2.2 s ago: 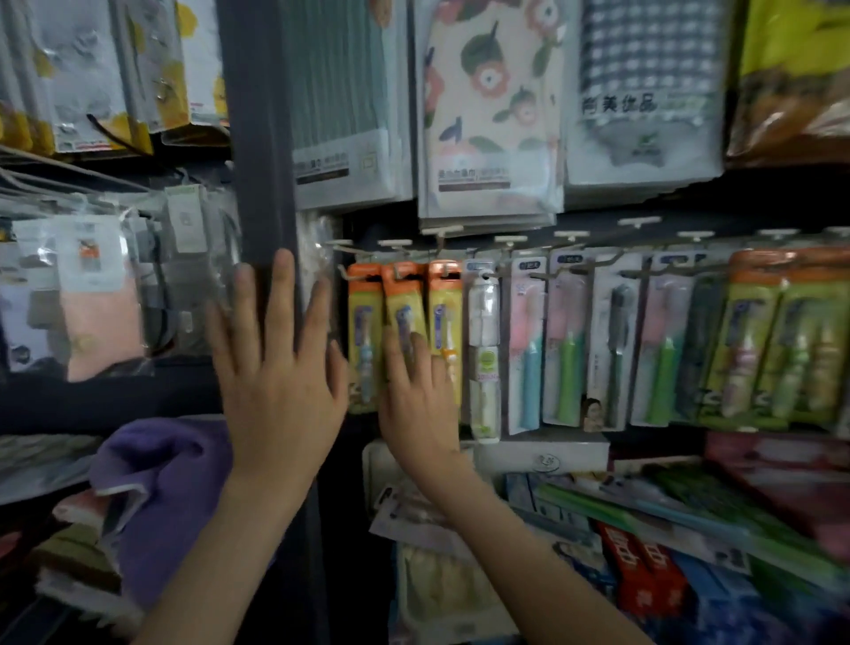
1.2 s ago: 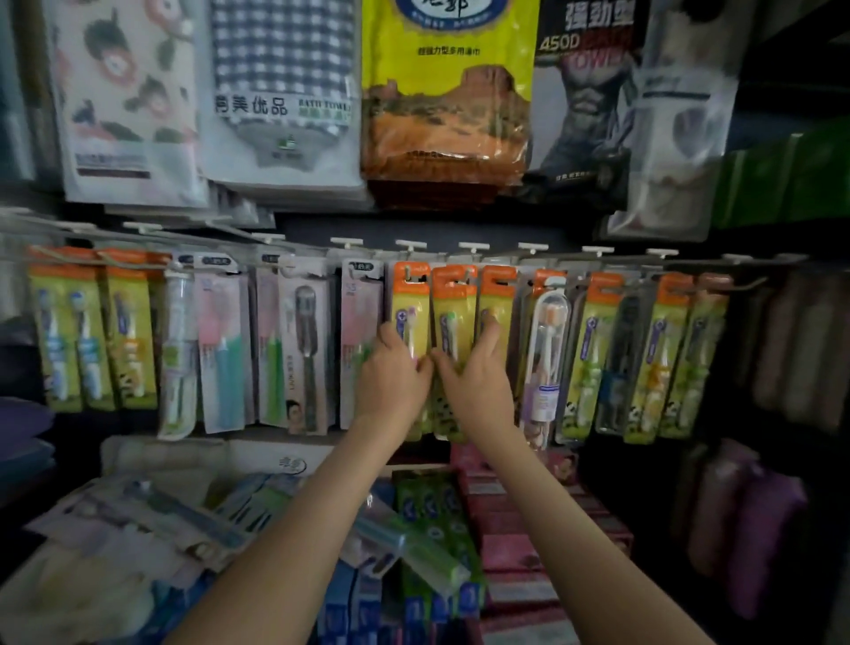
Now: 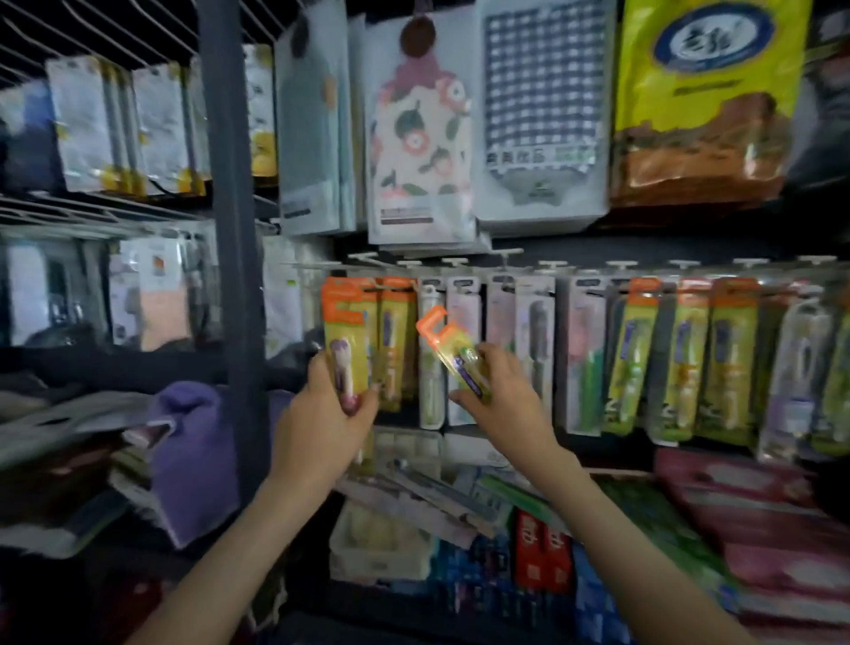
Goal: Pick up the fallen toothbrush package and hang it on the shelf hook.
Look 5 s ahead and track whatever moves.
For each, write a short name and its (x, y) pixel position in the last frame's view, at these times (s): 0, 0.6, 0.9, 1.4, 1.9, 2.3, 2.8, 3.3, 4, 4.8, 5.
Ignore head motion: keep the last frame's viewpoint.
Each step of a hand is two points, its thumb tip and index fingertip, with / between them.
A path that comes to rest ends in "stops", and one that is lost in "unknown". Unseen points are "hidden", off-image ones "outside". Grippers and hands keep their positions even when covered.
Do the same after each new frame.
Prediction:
yellow pack with pink toothbrush: (349, 372) (255, 351) (262, 352) (263, 353) (287, 379) (300, 376) (350, 362) (326, 333) (336, 343) stops
yellow pack with green toothbrush: (473, 375) (422, 351) (409, 347) (410, 331) (377, 336) (389, 344) stops
left hand: (373, 380)/(333, 342) (269, 353)/(246, 330) (271, 347)/(247, 325) (276, 353)/(249, 333) (293, 378)/(263, 347) (306, 374)/(280, 333) (268, 352)/(254, 297) (284, 358)/(256, 290) (302, 356)/(288, 308) (656, 362)/(607, 322) (657, 361)/(608, 323)
right hand: (451, 387)/(471, 344) (401, 355)/(412, 324) (381, 348)/(403, 330) (387, 333)/(409, 313) (355, 321)/(392, 320) (299, 332)/(292, 348) (315, 344)/(332, 320) (308, 318)/(328, 309) (364, 341)/(379, 323) (681, 363)/(729, 331) (670, 363)/(719, 330)

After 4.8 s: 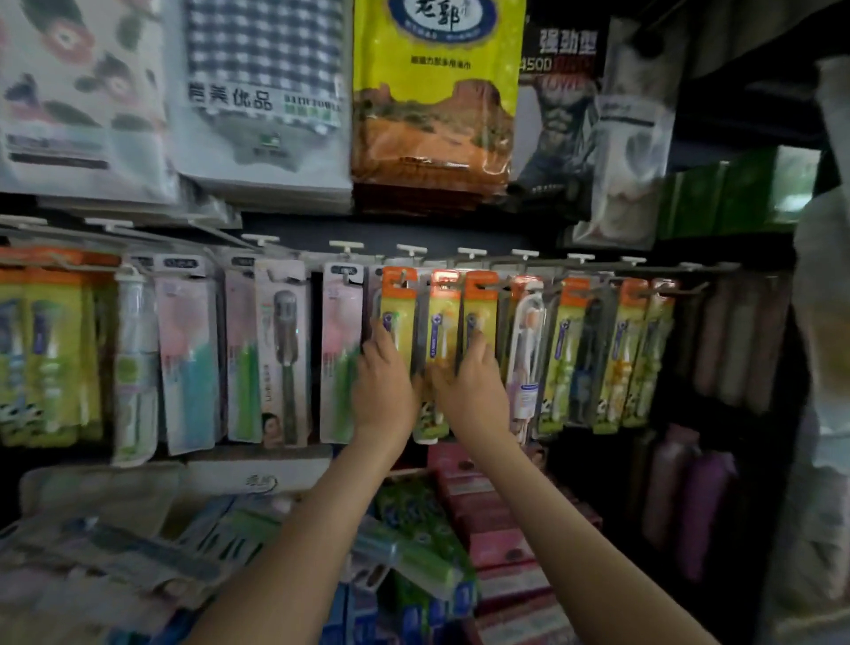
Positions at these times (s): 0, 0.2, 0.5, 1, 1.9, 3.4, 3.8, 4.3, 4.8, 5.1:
yellow pack with green toothbrush: (396, 343) (395, 346) (373, 346) (256, 371) outside (12, 342) (68, 355) (52, 345) stops
yellow pack with orange toothbrush: (438, 352) (442, 352) (429, 350) (384, 378) outside outside stops
left hand: (416, 359)/(368, 316) (416, 357)/(368, 318) (400, 365)/(351, 324) (296, 399)/(227, 352) outside outside outside (134, 432)/(142, 373) (490, 378)/(454, 333) (497, 360)/(452, 327)
right hand: (434, 359)/(477, 325) (427, 359)/(470, 324) (428, 358)/(449, 319) (384, 393)/(409, 339) outside outside (27, 324)/(75, 257) (202, 369)/(220, 359) (590, 402)/(607, 378) (563, 363)/(593, 339)

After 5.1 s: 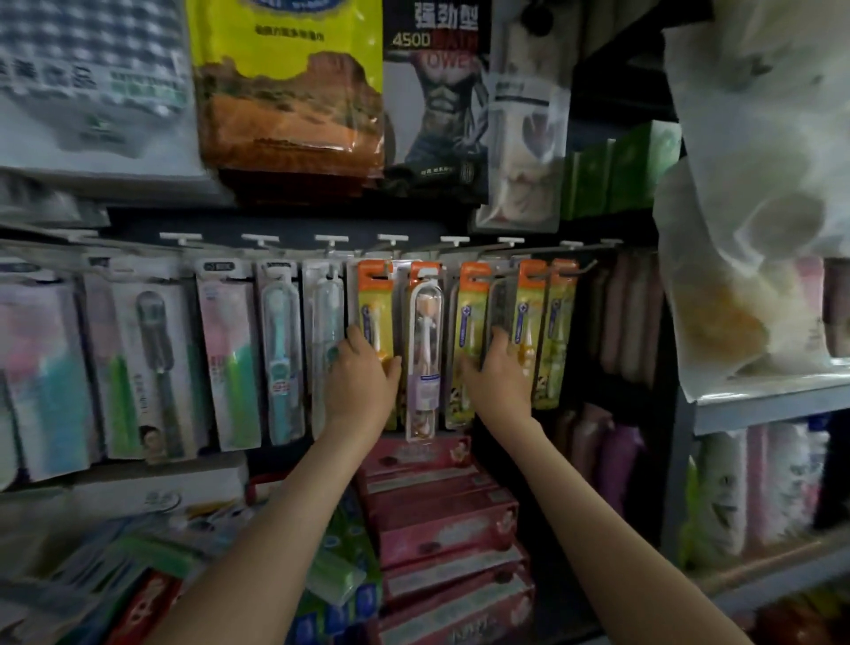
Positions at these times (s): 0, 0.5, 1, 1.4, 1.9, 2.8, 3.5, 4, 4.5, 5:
yellow pack with orange toothbrush: (377, 335) (375, 337) (311, 366) outside outside outside outside outside stops
yellow pack with green toothbrush: (466, 343) (464, 337) (444, 352) (77, 393) outside hidden outside stops
left hand: (396, 351)/(349, 320) (393, 352)/(353, 339) (335, 396)/(286, 356) outside outside outside outside outside (183, 440)/(183, 380) (379, 369)/(370, 316)
right hand: (463, 349)/(495, 323) (457, 344)/(483, 317) (420, 369)/(465, 321) (14, 449)/(60, 378) outside outside outside outside (319, 398)/(342, 350) (509, 358)/(546, 335)

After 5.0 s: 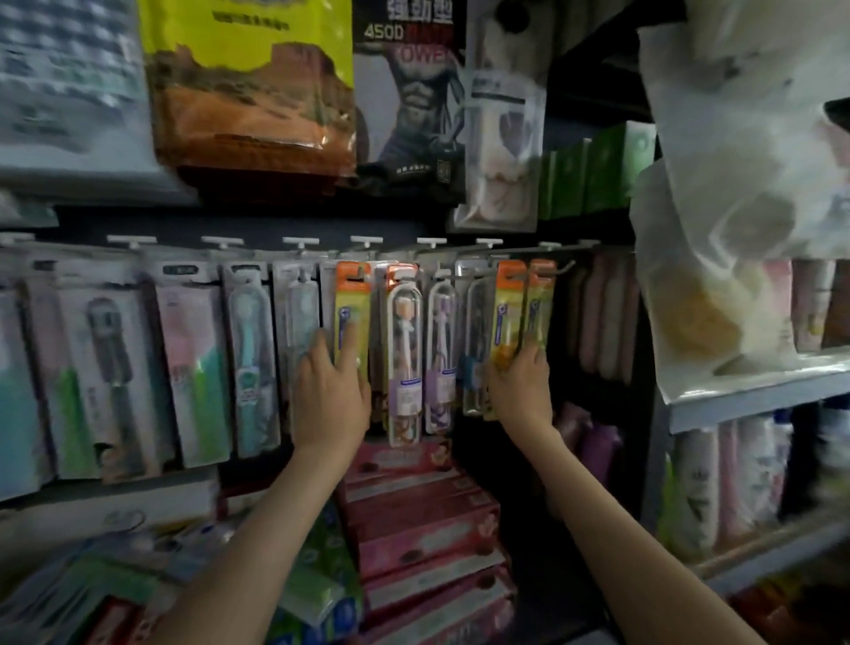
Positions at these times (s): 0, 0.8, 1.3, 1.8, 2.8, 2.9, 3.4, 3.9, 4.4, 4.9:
yellow pack with green toothbrush: (352, 332) (346, 336) (279, 348) outside hidden hidden outside outside outside outside
yellow pack with orange toothbrush: (506, 332) (505, 336) (415, 343) outside outside outside outside outside stops
left hand: (356, 374)/(346, 319) (356, 370)/(320, 321) (305, 387)/(237, 316) outside unknown
right hand: (489, 360)/(526, 336) (496, 362)/(529, 317) (411, 380)/(442, 311) outside outside outside unknown

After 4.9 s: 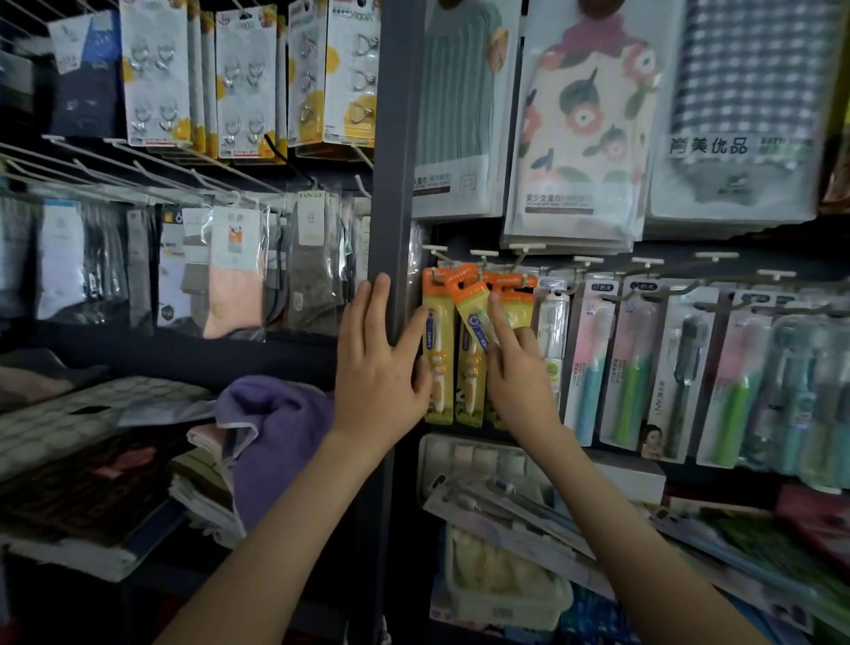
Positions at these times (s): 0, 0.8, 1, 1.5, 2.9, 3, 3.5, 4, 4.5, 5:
yellow pack with green toothbrush: (515, 339) (515, 339) (515, 339) (506, 345) hidden hidden hidden (509, 358) stops
yellow pack with green toothbrush: (486, 339) (470, 347) stops
yellow pack with green toothbrush: hidden hidden hidden hidden outside outside outside (811, 400) (557, 358) (552, 355)
left hand: (416, 352)/(418, 306) (478, 396)/(477, 342) (537, 404)/(526, 355) (526, 349)/(491, 327) outside outside outside (731, 451)/(704, 400) (440, 386)/(447, 327) (486, 383)/(459, 342)
right hand: (488, 342)/(497, 289) (515, 367)/(527, 329) (635, 403)/(630, 362) (676, 411)/(666, 379) outside outside outside (771, 447)/(786, 393) (550, 389)/(562, 354) (547, 383)/(564, 357)

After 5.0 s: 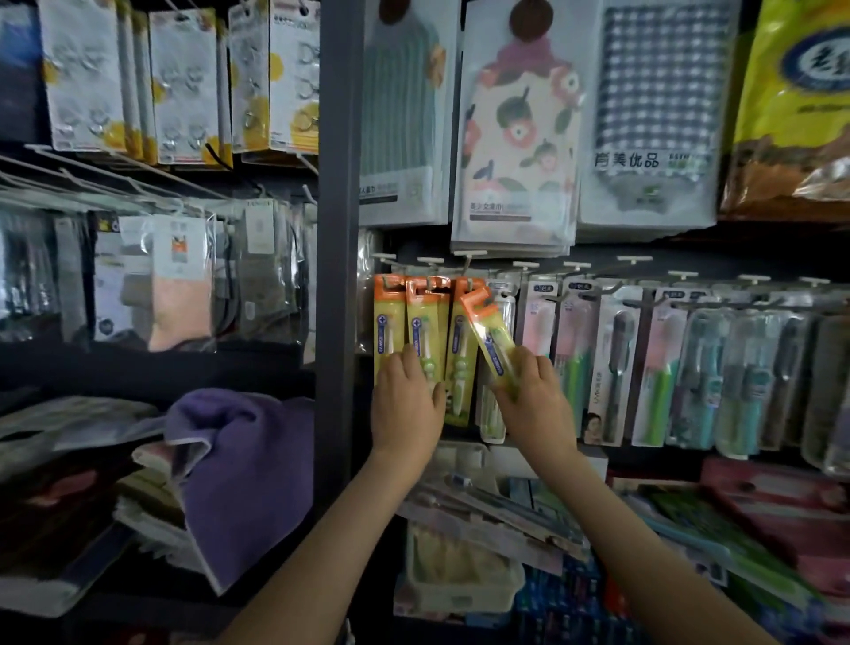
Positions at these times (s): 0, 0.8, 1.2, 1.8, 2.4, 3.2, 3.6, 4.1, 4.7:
yellow pack with green toothbrush: (497, 354) (518, 358) (521, 358) (488, 353) (476, 354) (462, 352) stops
left hand: (439, 383)/(412, 345) (440, 361)/(397, 321) (453, 363)/(410, 314) (386, 360)/(384, 309) (387, 363)/(386, 318) (392, 375)/(391, 335) (587, 431)/(586, 385) (807, 475)/(796, 426) (824, 476)/(809, 427)
right hand: (495, 380)/(510, 355) (530, 386)/(539, 350) (533, 390)/(543, 353) (496, 383)/(503, 350) (482, 385)/(492, 347) (447, 363)/(475, 355) (672, 386)/(675, 354) outside outside

